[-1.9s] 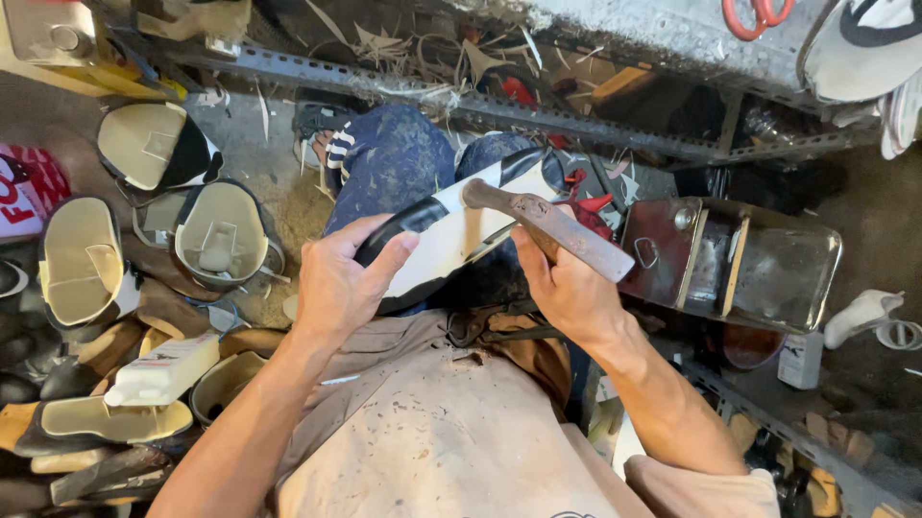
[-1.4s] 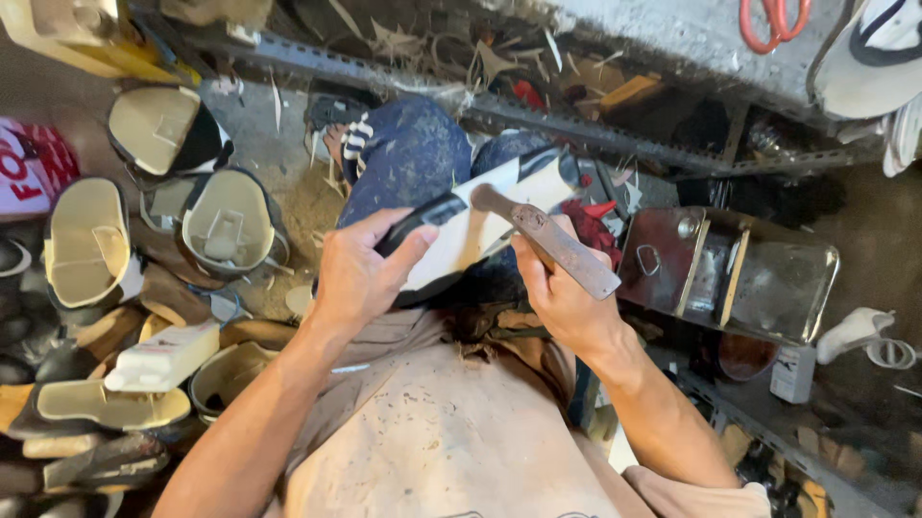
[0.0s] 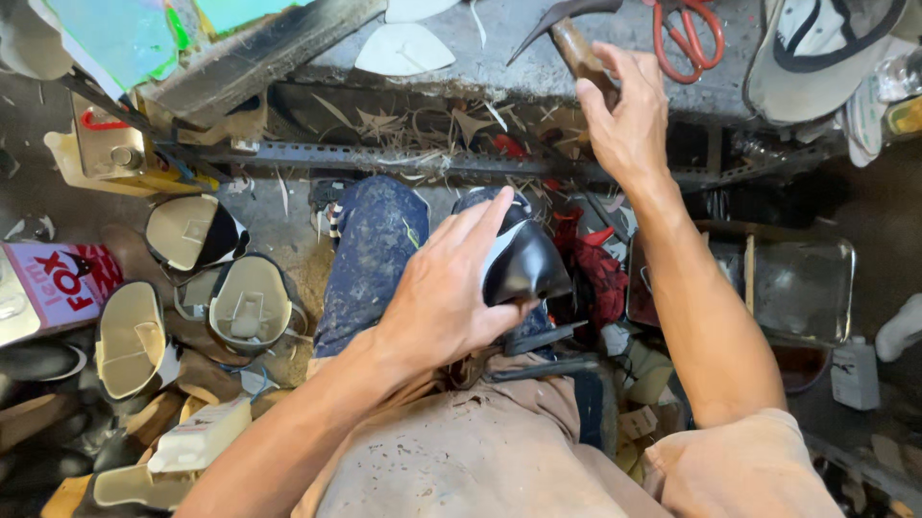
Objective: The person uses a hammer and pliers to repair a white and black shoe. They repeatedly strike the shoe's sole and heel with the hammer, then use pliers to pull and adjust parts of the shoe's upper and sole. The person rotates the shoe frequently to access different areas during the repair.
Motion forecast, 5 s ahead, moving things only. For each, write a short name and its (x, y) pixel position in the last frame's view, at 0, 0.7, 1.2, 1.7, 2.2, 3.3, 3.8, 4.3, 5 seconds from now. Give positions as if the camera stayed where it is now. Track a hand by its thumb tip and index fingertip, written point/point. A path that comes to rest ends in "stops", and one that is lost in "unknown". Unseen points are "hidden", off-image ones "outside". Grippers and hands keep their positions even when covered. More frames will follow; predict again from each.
white and black shoe: (516, 259) (462, 364) (424, 252) (431, 222) (455, 225) (429, 227) (438, 220) (436, 197) (444, 179)
wooden-handled hammer: (582, 55) (579, 75) stops
metal pincer pliers: (526, 357) (526, 357) (507, 378) (562, 369) (518, 358) (476, 305) (477, 291) (485, 246) (480, 231)
left hand: (527, 307)/(507, 193) (458, 419)/(463, 381) (378, 292)/(347, 249) (416, 248)/(417, 242) (462, 234)/(454, 228) (419, 264)/(421, 230) (423, 260)/(424, 225) (430, 219)/(428, 178) (429, 198)/(431, 162)
right hand: (586, 85)/(594, 49) (533, 294)/(531, 267) (529, 366)/(536, 368) (581, 371)/(533, 398) (505, 376)/(488, 363) (467, 328)/(463, 301) (462, 313)/(462, 298) (483, 279)/(486, 296) (470, 258)/(478, 279)

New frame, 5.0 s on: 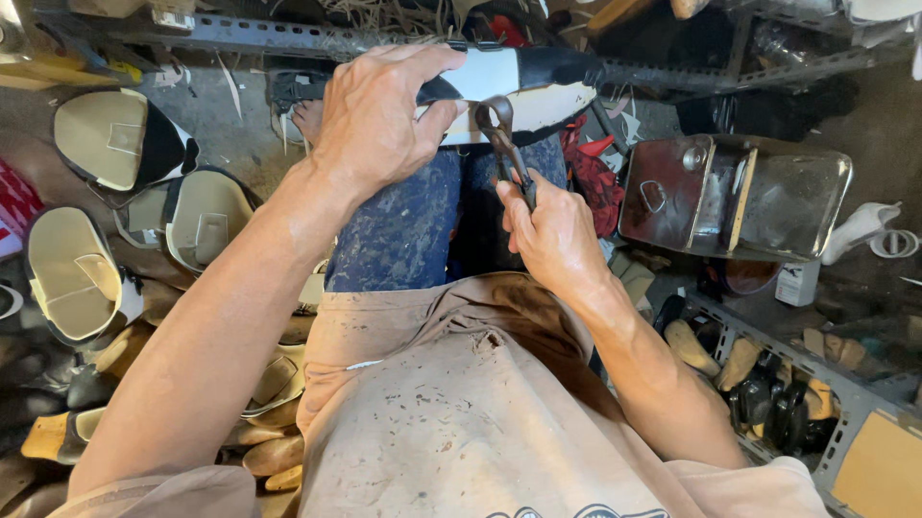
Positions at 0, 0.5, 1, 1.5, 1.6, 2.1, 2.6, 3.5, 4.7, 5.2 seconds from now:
white and black shoe: (475, 83) (480, 89) (476, 98) (483, 140) (482, 140) (488, 131) (490, 123) (473, 155) (480, 167) (486, 142)
metal pincer pliers: (509, 151) (503, 164) (499, 177) (494, 222) (490, 220) (492, 224) (524, 184) (478, 251) (472, 245) (501, 207)
left hand: (455, 110)/(458, 57) (455, 121)/(464, 63) (457, 139)/(464, 67) (439, 200)/(472, 122) (438, 189)/(468, 108) (490, 161)/(482, 88) (492, 162)/(473, 85) (426, 214)/(435, 154) (440, 211)/(445, 155) (458, 196)/(442, 128)
right hand: (503, 187)/(510, 212) (497, 192)/(495, 195) (490, 202)/(492, 199) (490, 247)/(483, 244) (485, 243)/(482, 242) (488, 246)/(485, 283) (540, 234)/(546, 168) (481, 276)/(468, 277) (483, 263)/(481, 266) (508, 245)/(528, 208)

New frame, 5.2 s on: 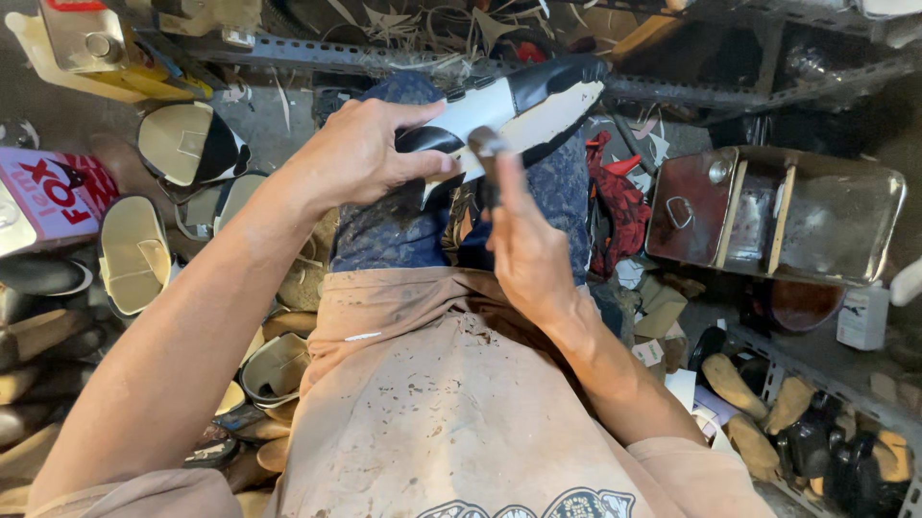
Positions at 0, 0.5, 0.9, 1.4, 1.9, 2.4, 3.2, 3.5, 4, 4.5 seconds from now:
white and black shoe: (483, 118) (474, 119) (531, 116) (545, 120) (505, 127) (503, 127) (504, 123) (502, 114) (494, 120) (502, 120)
metal pincer pliers: (491, 173) (560, 206) (578, 223) (559, 225) (560, 191) (556, 188) (546, 192) (554, 196) (793, 72) (586, 168)
left hand: (453, 164)/(445, 109) (470, 181)/(470, 83) (536, 106)/(519, 89) (547, 103)/(526, 104) (492, 163)/(504, 93) (496, 162)/(504, 97) (518, 153)/(503, 68) (510, 137)/(501, 64) (498, 145)/(505, 74) (499, 152)/(514, 82)
right hand: (501, 215)/(513, 169) (543, 225)/(535, 204) (559, 238)/(549, 218) (537, 253)/(541, 224) (569, 220)/(576, 173) (564, 214)/(576, 190) (552, 213)/(560, 207) (563, 217)/(570, 215) (766, 99)/(760, 105) (580, 182)/(587, 214)

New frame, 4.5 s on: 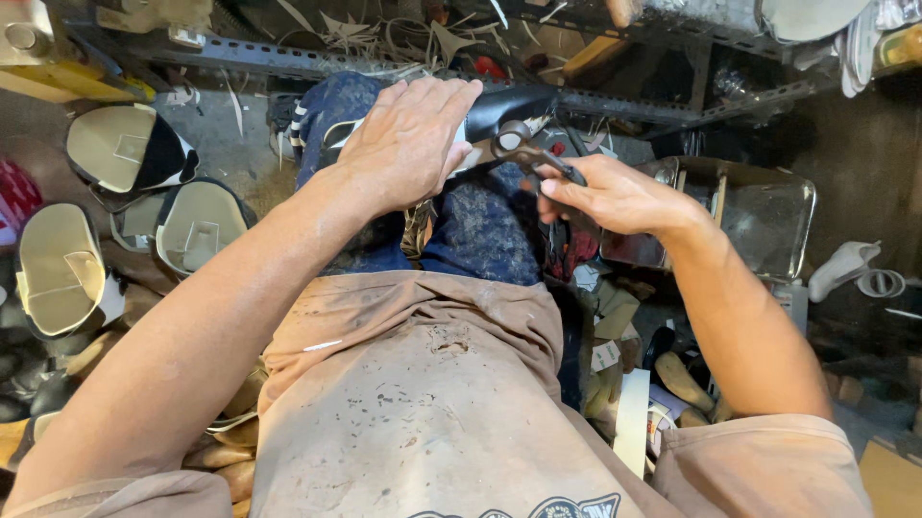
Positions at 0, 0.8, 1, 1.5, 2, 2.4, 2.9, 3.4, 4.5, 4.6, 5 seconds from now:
white and black shoe: (467, 124) (470, 129) (474, 128) (481, 142) (479, 134) (481, 136) (477, 126) (477, 139) (468, 129) (472, 131) (476, 151)
metal pincer pliers: (547, 170) (527, 195) (529, 190) (546, 191) (548, 178) (549, 167) (547, 168) (542, 192) (541, 169) (535, 178) (528, 212)
left hand: (464, 155)/(477, 88) (472, 153)/(476, 89) (472, 159)/(477, 91) (466, 157)/(489, 103) (479, 164)/(491, 96) (500, 159)/(488, 93) (488, 151)/(483, 87) (491, 160)/(490, 105) (479, 141)/(483, 95) (478, 148)/(482, 99) (500, 170)/(491, 124)
right hand: (542, 183)/(549, 214) (523, 215)/(515, 211) (521, 211)/(514, 200) (537, 201)/(552, 230) (548, 197)/(554, 203) (578, 199)/(568, 174) (563, 194)/(561, 202) (542, 206)/(554, 211) (543, 187)/(564, 189) (536, 192)/(542, 185) (531, 225)/(549, 228)

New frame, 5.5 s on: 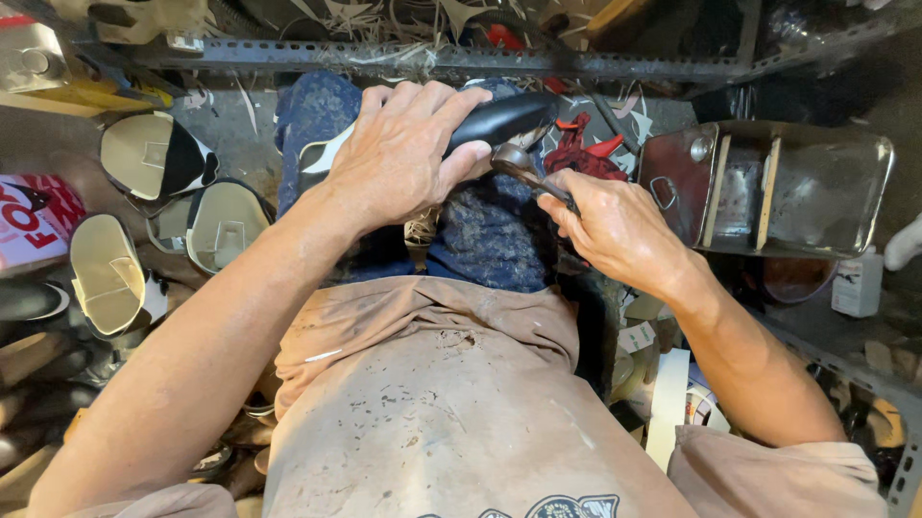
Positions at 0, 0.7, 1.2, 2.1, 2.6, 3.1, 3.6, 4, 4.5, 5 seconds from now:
white and black shoe: (461, 129) (471, 142) (449, 155) (427, 157) (427, 167) (436, 155) (435, 154) (442, 148) (431, 157) (426, 173)
wooden-handled hammer: hidden hidden outside (607, 123) (608, 107) (521, 170) (522, 143) (447, 188) (527, 152) (648, 133)
metal pincer pliers: (540, 183) (536, 227) (497, 303) stops
left hand: (483, 154)/(485, 100) (508, 161)/(492, 118) (487, 143)/(484, 90) (463, 163)/(486, 95) (461, 163)/(484, 88) (447, 99)/(471, 94) (454, 89)/(471, 106) (460, 86)/(478, 101) (449, 91)/(465, 107) (451, 170)/(481, 134)
right hand: (546, 203)/(567, 208) (538, 245)/(553, 265) outside (572, 128)/(580, 112) (574, 110)/(591, 101) (491, 170)/(502, 165) (495, 142)/(503, 145) (413, 199)/(433, 193) (496, 149)/(511, 166) (606, 130)/(594, 169)

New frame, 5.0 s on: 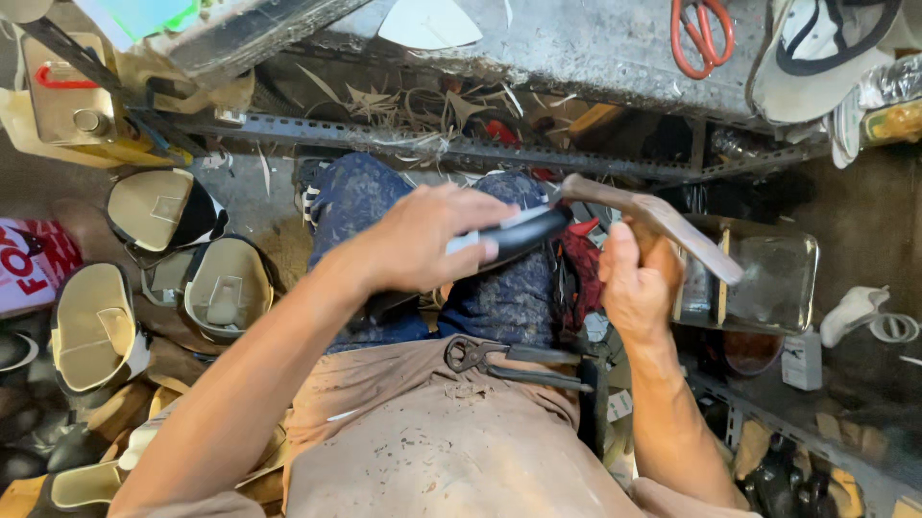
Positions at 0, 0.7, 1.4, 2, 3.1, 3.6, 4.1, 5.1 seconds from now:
white and black shoe: (468, 248) (475, 265) (472, 271) (488, 253) (488, 260) stops
wooden-handled hammer: (648, 227) (622, 287) (559, 233) (572, 312) (650, 211) (654, 234) (644, 274) (607, 290)
left hand: (492, 247)/(515, 219) (481, 302)/(469, 254) (497, 309)/(485, 267) (507, 288)/(479, 238) (493, 301)/(475, 257) (496, 294)/(473, 247) (496, 283)/(476, 236) (507, 295)/(483, 247)
right hand: (616, 223)/(603, 252) (606, 298)/(600, 284) (533, 243)/(553, 243) (548, 310)/(565, 305) (621, 221)/(615, 198) (631, 237)/(623, 244) (621, 269)/(609, 290) (580, 281)/(593, 283)

